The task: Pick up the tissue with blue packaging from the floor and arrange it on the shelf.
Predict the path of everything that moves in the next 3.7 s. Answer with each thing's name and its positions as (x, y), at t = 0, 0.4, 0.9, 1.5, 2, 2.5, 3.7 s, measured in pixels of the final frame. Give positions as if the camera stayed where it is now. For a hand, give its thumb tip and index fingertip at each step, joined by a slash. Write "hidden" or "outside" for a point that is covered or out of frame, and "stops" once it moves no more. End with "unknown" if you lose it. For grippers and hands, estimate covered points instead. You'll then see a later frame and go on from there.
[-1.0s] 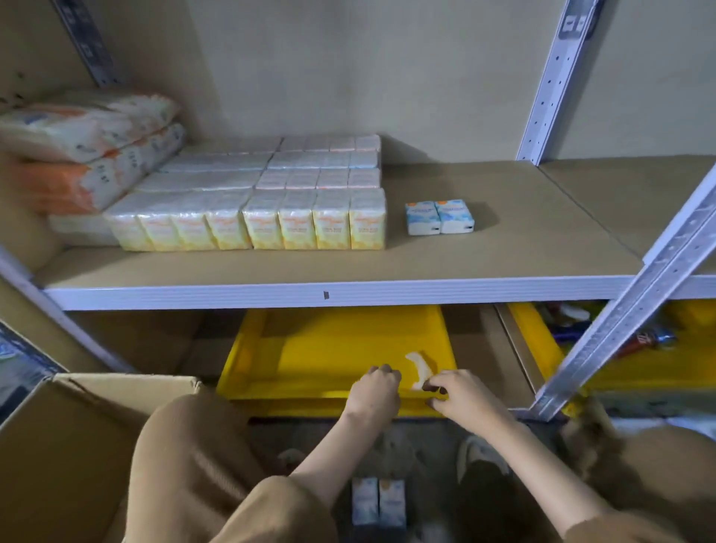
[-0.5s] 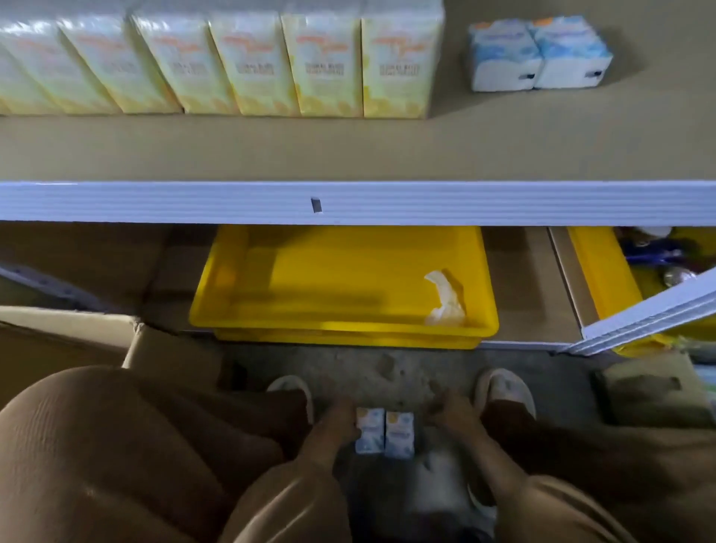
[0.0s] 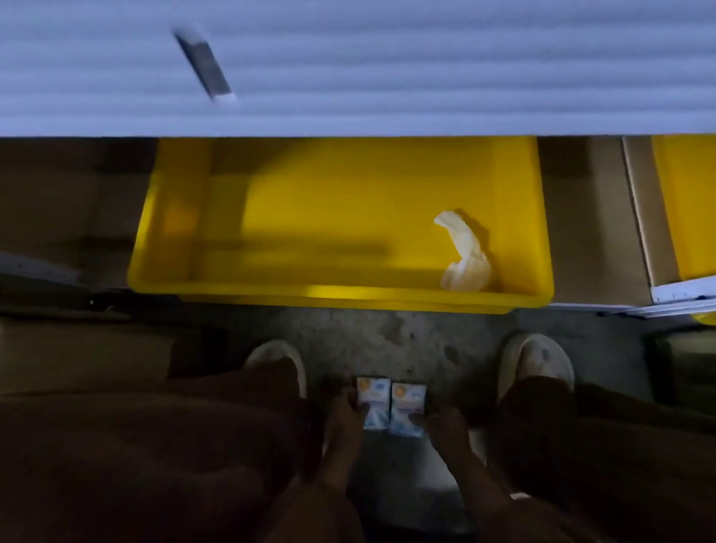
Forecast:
blue pocket tissue pack: (374, 403) (376, 407) (417, 379) (655, 378) hidden hidden hidden
blue pocket tissue pack: (407, 410) (411, 411) (469, 386) outside hidden hidden hidden
left hand: (366, 405)/(365, 396) (365, 407)/(358, 399) (398, 369)/(386, 353) (565, 301)/(522, 246) unknown
right hand: (409, 420)/(420, 411) (418, 419)/(423, 414) (476, 393)/(478, 391) outside unknown

